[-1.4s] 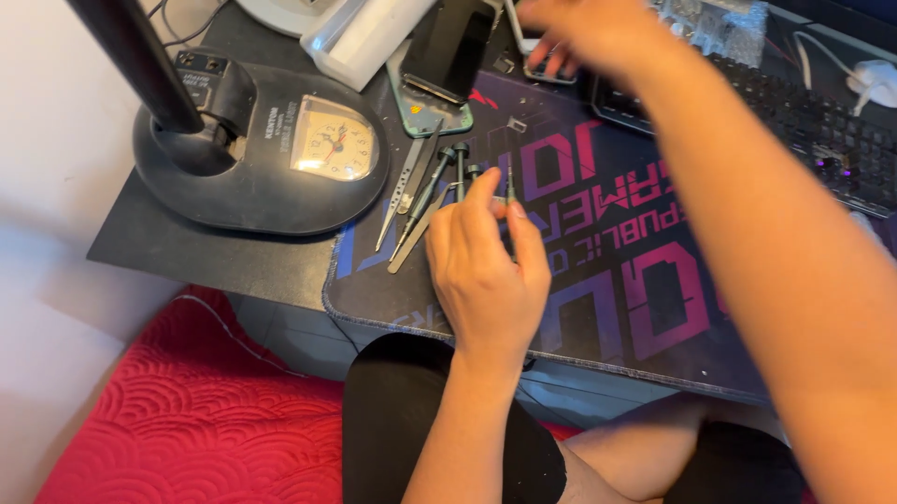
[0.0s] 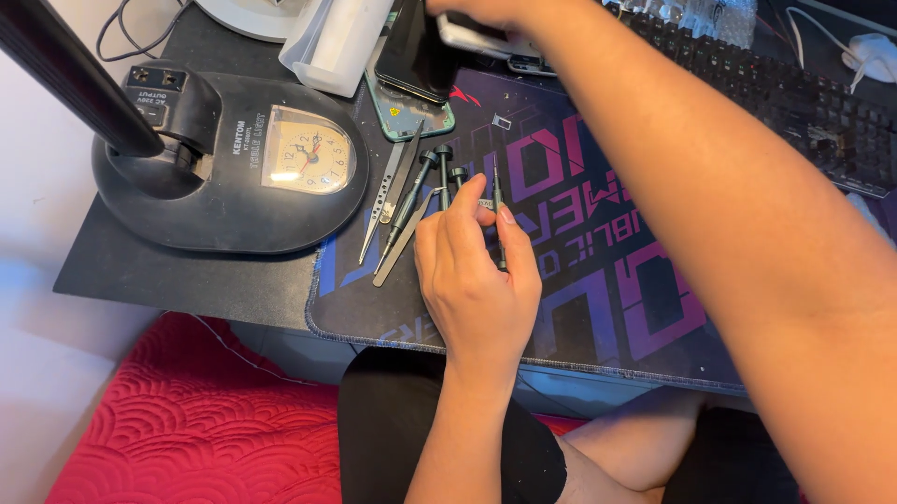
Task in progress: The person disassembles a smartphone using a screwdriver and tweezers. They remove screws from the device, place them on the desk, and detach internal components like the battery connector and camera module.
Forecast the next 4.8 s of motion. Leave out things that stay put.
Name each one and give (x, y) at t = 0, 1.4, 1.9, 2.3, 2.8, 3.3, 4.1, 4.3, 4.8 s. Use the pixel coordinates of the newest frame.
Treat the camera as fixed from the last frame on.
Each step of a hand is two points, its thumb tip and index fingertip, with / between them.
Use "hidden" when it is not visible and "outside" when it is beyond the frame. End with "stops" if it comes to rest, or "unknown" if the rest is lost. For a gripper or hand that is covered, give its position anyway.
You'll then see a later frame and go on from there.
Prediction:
opened smartphone housing: (486, 38) (661, 283) stops
dark green precision screwdriver: (499, 217) (505, 194) (486, 195) (580, 220) (620, 223) (444, 185) (401, 162) (423, 152) (411, 175)
dark green cross-cap precision screwdriver: (444, 179) (444, 179) (444, 179) (444, 179) (444, 179) (444, 179) (444, 179) (453, 171) (618, 187)
left hand: (495, 213)/(476, 182) (509, 204)/(500, 193) (496, 204)/(490, 211) (588, 218)/(582, 213) (636, 229)/(634, 231) (449, 206)/(457, 221) (420, 200)/(418, 195) (431, 196)/(440, 169) (597, 212)/(613, 187)
right hand: (421, 16)/(446, 16) (666, 295)/(732, 225) (694, 308)/(726, 242) (696, 303)/(719, 245) (690, 293)/(721, 234) (751, 270)/(765, 214) (735, 266)/(737, 231) stops

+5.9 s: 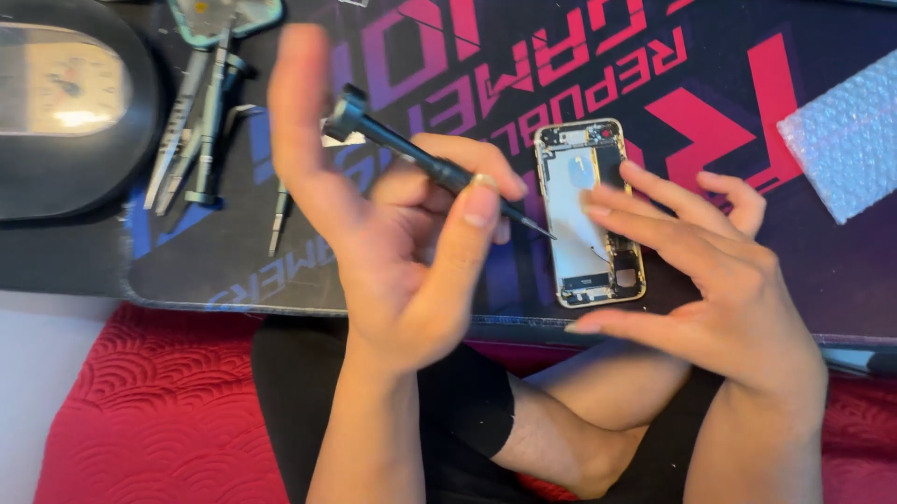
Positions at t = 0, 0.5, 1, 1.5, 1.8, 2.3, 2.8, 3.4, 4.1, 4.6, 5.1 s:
opened smartphone housing: (590, 213) (643, 177) (645, 175) (644, 184) stops
dark green cross-cap precision screwdriver: (437, 168) (627, 265) (639, 259) (633, 217) (628, 185) (590, 211) (596, 219) (589, 216) (473, 150) (435, 147) (587, 220)
left hand: (487, 186)/(326, 65) (640, 257)/(689, 257) (620, 258)/(688, 236) (627, 221)/(699, 186) (635, 227)/(702, 181) (616, 235)/(545, 115) (607, 254)/(621, 177) (608, 245)/(616, 182) (492, 140)/(503, 124) (473, 126)/(467, 118) (613, 246)/(585, 162)
right hand: (576, 324)/(603, 213) (665, 229)/(642, 209) (667, 215)/(649, 196) (606, 285)/(643, 196) (623, 291)/(648, 190) (611, 287)/(650, 191) (607, 296)/(669, 165) (609, 297)/(678, 161) (614, 295)/(664, 171) (612, 290)/(679, 159) (610, 292)/(695, 215)

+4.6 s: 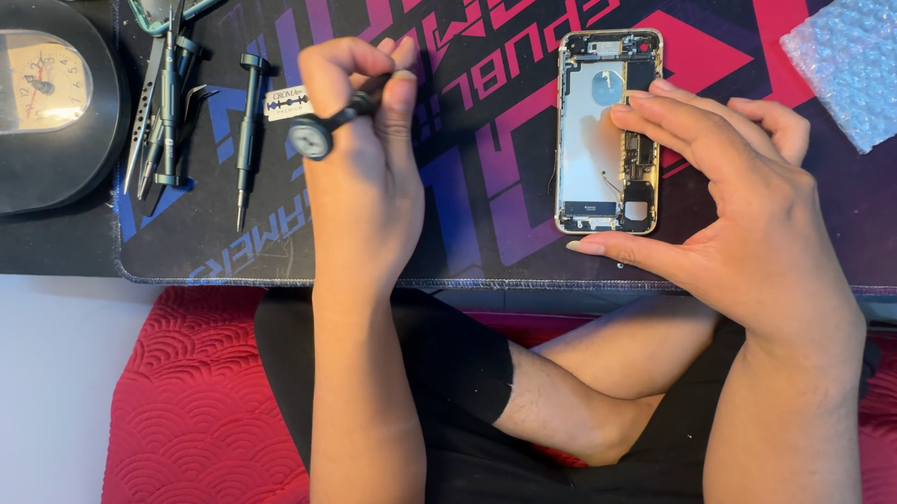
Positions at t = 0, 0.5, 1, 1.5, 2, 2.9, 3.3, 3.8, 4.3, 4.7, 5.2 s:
dark green cross-cap precision screwdriver: (356, 108) (528, 173) (546, 183) (532, 164) (562, 134) (531, 142) (516, 146) (374, 147) (412, 165) (444, 214) hidden
left hand: (393, 81)/(386, 73) (571, 200)/(498, 106) (567, 185)/(541, 124) (572, 179)/(583, 149) (610, 181)/(618, 130) (604, 204)/(593, 120) (553, 175)/(449, 76) (407, 122)/(415, 101) (429, 130)/(415, 118) (535, 176)/(523, 155) (605, 210)/(626, 168)
right hand: (584, 250)/(644, 96) (577, 251)/(662, 158) (573, 252)/(638, 133) (574, 253)/(628, 120) (589, 247)/(640, 122) (573, 277)/(631, 117) (575, 281)/(625, 110) (578, 273)/(627, 115) (579, 279)/(626, 113) (580, 280)/(624, 115) (590, 233)/(629, 129)

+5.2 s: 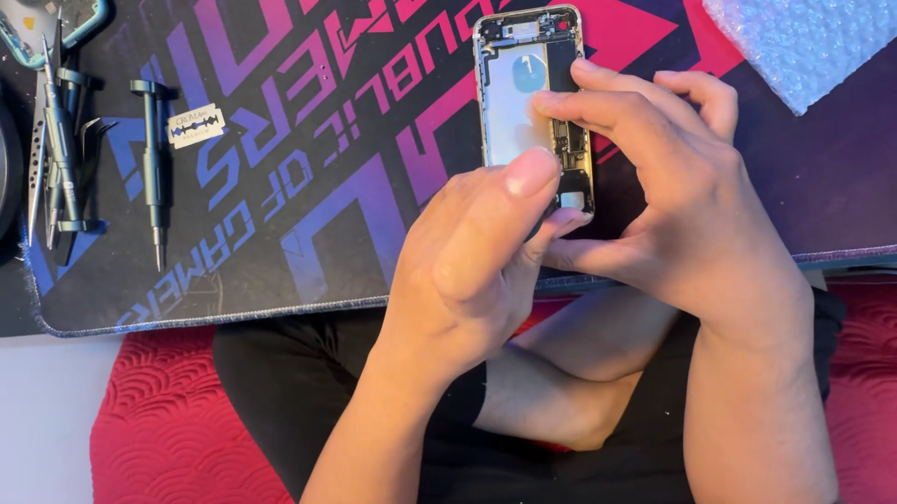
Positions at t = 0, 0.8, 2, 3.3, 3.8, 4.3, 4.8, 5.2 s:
opened smartphone housing: (534, 115) (536, 112) (536, 118) (530, 122) (537, 122) (538, 119) (538, 117) (539, 94)
dark green cross-cap precision screwdriver: hidden hidden (554, 177) (285, 172) (550, 178) (575, 164) (622, 173) (601, 164)
left hand: (544, 203)/(534, 167) (597, 185)/(662, 156) (574, 183)/(534, 97) (313, 137)/(288, 111) (558, 183)/(516, 111) (569, 168)/(568, 101) (606, 182)/(713, 139) (653, 160)/(666, 66)
right hand: (529, 229)/(552, 117) (549, 210)/(558, 120) (527, 250)/(557, 108) (524, 272)/(540, 104) (547, 215)/(598, 87) (562, 206)/(616, 103) (595, 195)/(638, 111) (576, 247)/(650, 104)

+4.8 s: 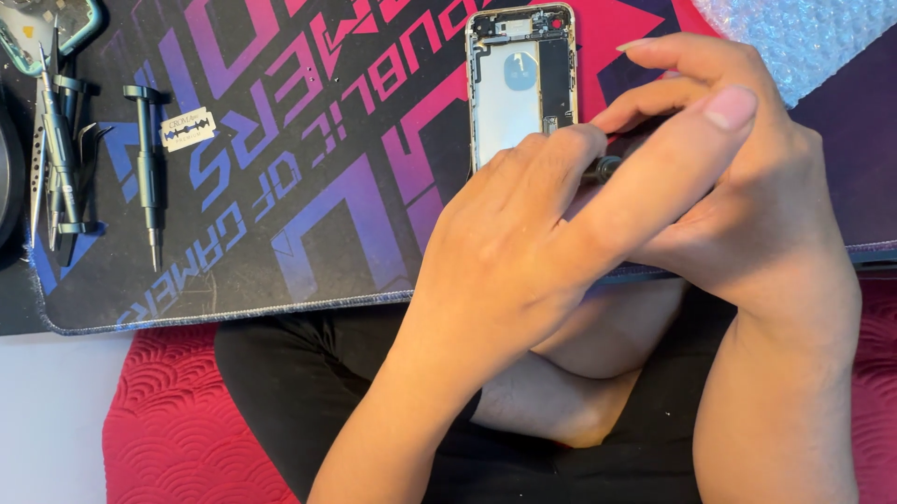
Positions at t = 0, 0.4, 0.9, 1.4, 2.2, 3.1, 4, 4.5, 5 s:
opened smartphone housing: (523, 112) (523, 90) (518, 81) (524, 117) (530, 124) (542, 119) (571, 126) (570, 130) (571, 137)
dark green cross-cap precision screwdriver: (604, 168) (581, 159) (549, 147) (510, 132) (352, 135) (480, 267) (551, 252) (541, 251) (523, 255)
small black phone component assembly: (539, 203) (539, 203) (539, 203) (539, 203) (539, 203) (539, 203) (634, 228) (638, 164) (620, 171)
left hand: (591, 178)/(692, 132) (633, 154)/(638, 59) (596, 159)/(629, 41) (556, 150)/(479, 18) (360, 103)/(361, 96) (447, 201)/(468, 217) (504, 231)/(531, 216) (525, 197)/(537, 188) (486, 238)/(523, 223)
right hand: (581, 191)/(622, 105) (562, 242)/(634, 97) (562, 232)/(629, 127) (544, 232)/(592, 139) (564, 238)/(595, 157) (609, 238)/(610, 157) (646, 208)/(691, 164) (636, 153)/(684, 110) (626, 155)/(653, 121)

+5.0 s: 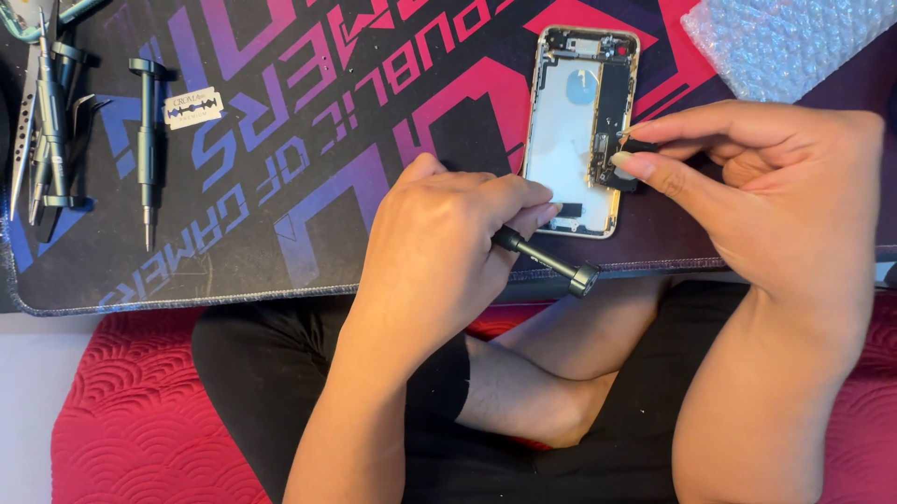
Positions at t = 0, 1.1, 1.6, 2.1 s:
opened smartphone housing: (579, 132) (469, 233) stops
dark green cross-cap precision screwdriver: (523, 246) (301, 125) (315, 116) (367, 176)
small black phone component assembly: (622, 165) (304, 129) (289, 119) (228, 103)
left hand: (486, 229)/(524, 215) (308, 117)/(295, 80) (305, 126)/(305, 82) (355, 152)/(447, 132)
right hand: (619, 158)/(644, 128) (374, 141)/(384, 94) (367, 134)/(373, 86) (576, 290)/(631, 29)

